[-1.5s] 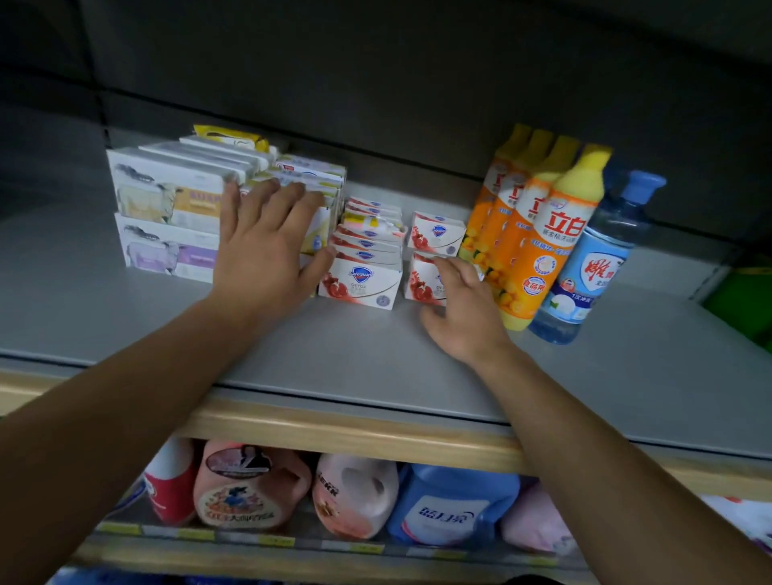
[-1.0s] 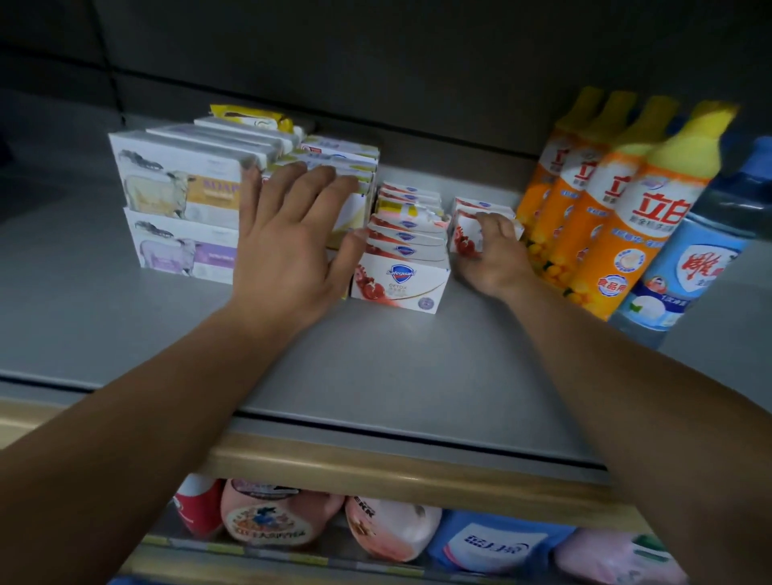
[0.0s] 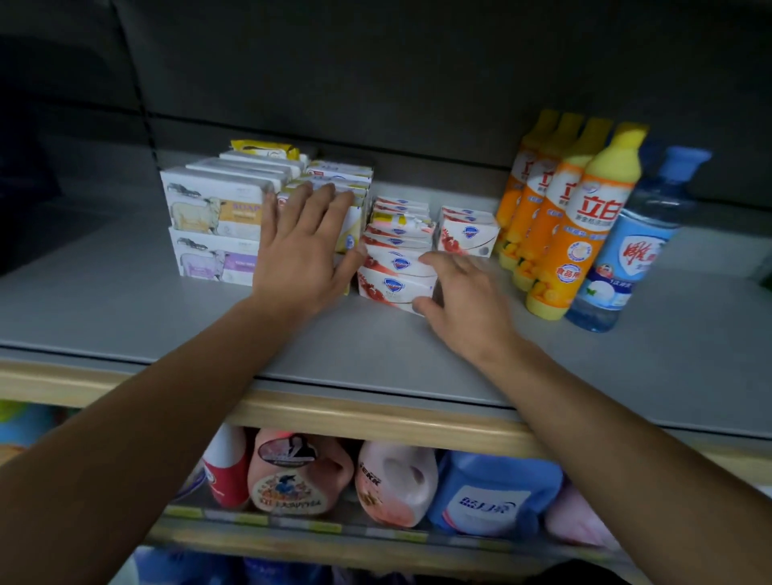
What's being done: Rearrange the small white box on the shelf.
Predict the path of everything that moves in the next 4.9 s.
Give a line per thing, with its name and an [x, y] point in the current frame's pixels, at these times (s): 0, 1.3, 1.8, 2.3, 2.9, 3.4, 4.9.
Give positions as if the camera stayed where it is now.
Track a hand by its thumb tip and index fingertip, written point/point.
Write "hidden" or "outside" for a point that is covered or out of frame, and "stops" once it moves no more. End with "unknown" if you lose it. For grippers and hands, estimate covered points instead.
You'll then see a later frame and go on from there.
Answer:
white pomegranate soap box: [397, 288] [434, 305] [421, 307] [418, 299] [432, 322] [445, 308] [462, 241]
left hand: [361, 245]/[344, 196] [410, 277]/[374, 321] [398, 308]/[395, 259] [394, 312]/[403, 290] [402, 303]/[401, 283] [363, 222]/[355, 196] [362, 229]/[352, 196]
right hand: [417, 297]/[422, 255] [481, 283]/[450, 306] [441, 324]/[457, 277] [443, 331]/[448, 291] [458, 316]/[467, 282] [445, 306]/[443, 268] [445, 249]/[458, 217]

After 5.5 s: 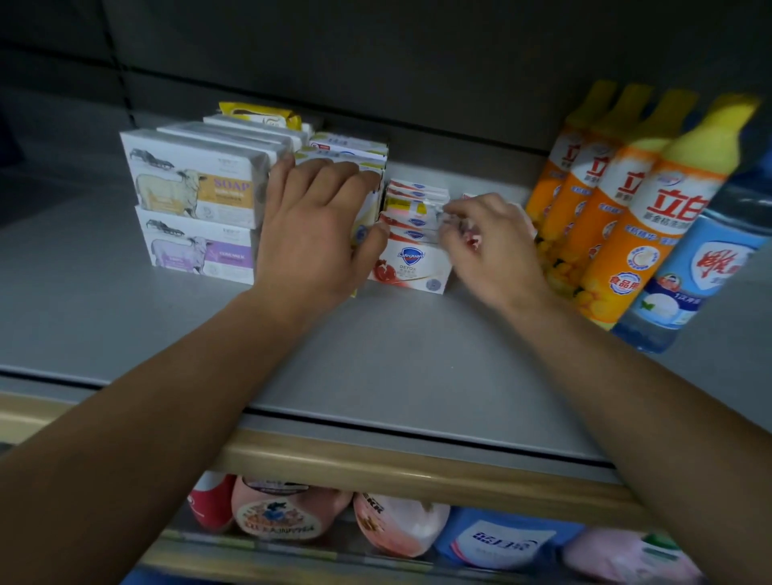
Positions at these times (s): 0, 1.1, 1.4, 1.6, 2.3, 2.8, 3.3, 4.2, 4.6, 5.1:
white pomegranate soap box: [411, 264] [488, 326] [480, 329] [486, 320] [484, 318] [487, 322] [496, 330] [476, 330] [503, 244] [494, 247]
left hand: [377, 218]/[366, 177] [475, 369]/[469, 271] [463, 289]/[430, 314] [444, 275]/[406, 351] [446, 330]/[460, 253] [440, 328]/[450, 294] [451, 315]/[456, 303] [380, 242]/[368, 181] [383, 239]/[368, 183] [380, 234]/[369, 181]
right hand: [443, 223]/[443, 205] [503, 334]/[508, 295] [504, 362]/[510, 297] [542, 306]/[510, 328] [511, 327]/[521, 274] [497, 356]/[525, 309] [514, 335]/[540, 283] [469, 326]/[467, 277] [505, 244]/[510, 204] [495, 243]/[497, 211]

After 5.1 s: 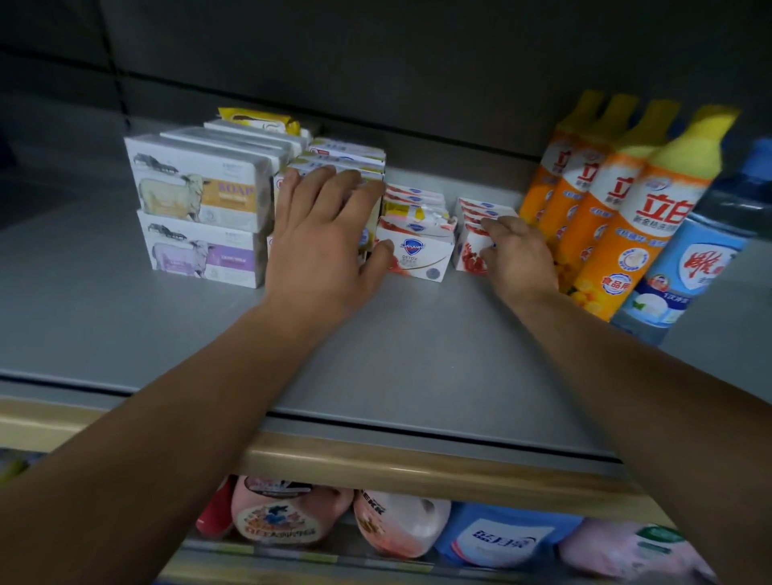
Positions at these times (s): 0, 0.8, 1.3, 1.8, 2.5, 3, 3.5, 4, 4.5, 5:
white pomegranate soap box: [416, 253] [416, 253] [418, 259] [476, 312] [490, 337] [494, 332] [506, 329] [502, 329] [497, 334] [506, 326]
left hand: [381, 237]/[370, 185] [380, 237]/[369, 185] [383, 232]/[373, 184] [437, 284]/[436, 201] [442, 278]/[430, 333] [439, 286]/[411, 347] [465, 326]/[467, 258] [443, 325]/[446, 285] [448, 334]/[464, 282] [435, 290]/[431, 257]
right hand: [491, 246]/[492, 215] [469, 221]/[468, 202] [437, 270]/[435, 229] [490, 311]/[492, 279] [516, 340]/[507, 314] [539, 313]/[519, 361] [544, 314]/[535, 294] [510, 342]/[527, 295] [494, 354]/[520, 292] [510, 319]/[513, 275]

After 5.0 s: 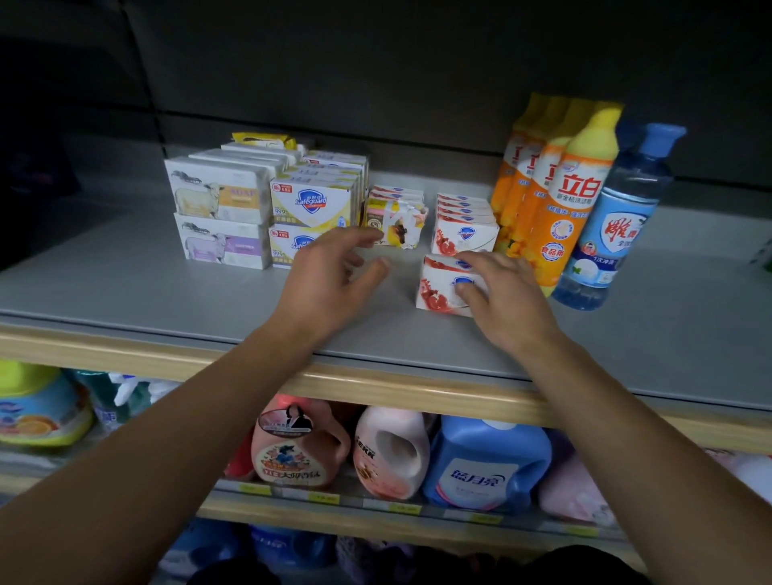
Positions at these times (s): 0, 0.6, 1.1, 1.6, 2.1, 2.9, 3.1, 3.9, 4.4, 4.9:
white pomegranate soap box: [454, 287] [452, 270] [462, 245] stops
crumpled yellow and white soap packet: [394, 223] [394, 223] [394, 223] [394, 223] [390, 223] [434, 282] [427, 277] [440, 284] [640, 285] [759, 345]
left hand: [386, 256]/[385, 232] [348, 227]/[334, 186] [344, 225]/[332, 184] [342, 222]/[331, 182] [343, 223]/[334, 184] [408, 302]/[408, 272] [400, 301]/[401, 270] [434, 306]/[419, 292] [570, 352]/[561, 298] [575, 339]/[522, 317]
right hand: [459, 283]/[463, 248] [446, 287]/[455, 241] [445, 269]/[463, 223] [417, 232]/[430, 205] [392, 222]/[400, 198] [434, 308]/[458, 238] [443, 317]/[458, 262] [468, 284]/[480, 267] [650, 280]/[630, 283] [769, 349]/outside

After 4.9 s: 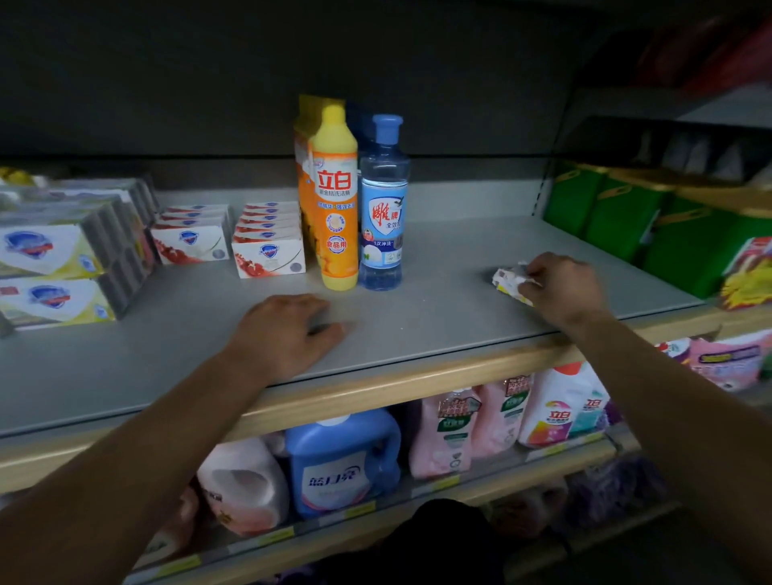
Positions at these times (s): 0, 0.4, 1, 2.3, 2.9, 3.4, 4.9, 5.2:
crumpled yellow and white soap packet: [519, 285] [523, 278] [538, 275] stops
white pomegranate soap box: [191, 242] [191, 242] [191, 242] [178, 226] [134, 293] [165, 317] stops
left hand: [346, 325]/[325, 312] [345, 323]/[327, 304] [286, 319]/[278, 298] [16, 256]/outside [66, 282]/[72, 244] [129, 299]/[143, 308] [140, 332]/[136, 290] [141, 331]/[136, 292]
right hand: [521, 287]/[529, 275] [518, 297]/[533, 271] [391, 294]/[398, 261] [179, 234]/[182, 198] [160, 293]/[148, 251] [207, 342]/[207, 281] [220, 345]/[212, 304] [217, 337]/[214, 292]

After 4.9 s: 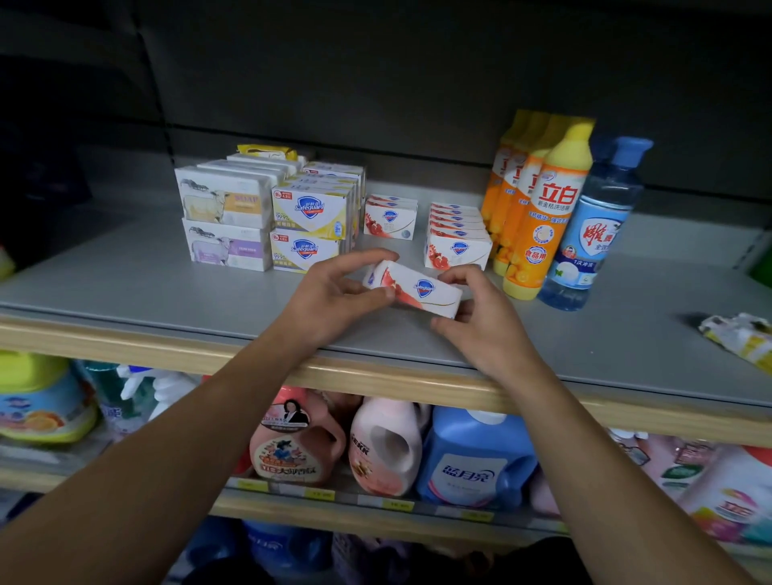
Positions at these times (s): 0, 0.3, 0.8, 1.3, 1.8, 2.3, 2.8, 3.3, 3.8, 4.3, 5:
white pomegranate soap box: [415, 288] [417, 288] [423, 299] [442, 286] [456, 261] stops
white pomegranate soap box: [390, 221] [390, 221] [390, 221] [390, 221] [390, 221] [390, 221] [390, 221] [388, 221] [398, 185] [386, 287] [374, 287]
left hand: [390, 293]/[397, 258] [389, 292]/[394, 260] [391, 298]/[391, 273] [389, 298]/[385, 273] [368, 304]/[356, 293] [369, 306]/[358, 290] [360, 295]/[354, 288] [348, 280]/[342, 293] [349, 281]/[343, 291] [361, 294]/[360, 264] [349, 264]/[339, 290]
right hand: [430, 320]/[438, 283] [430, 313]/[440, 274] [443, 298]/[450, 265] [446, 286]/[448, 249] [455, 262]/[463, 231] [453, 258]/[465, 230] [396, 230]/[407, 204] [389, 224]/[397, 200] [407, 197]/[410, 161] [396, 287]/[394, 260] [411, 268]/[402, 304]

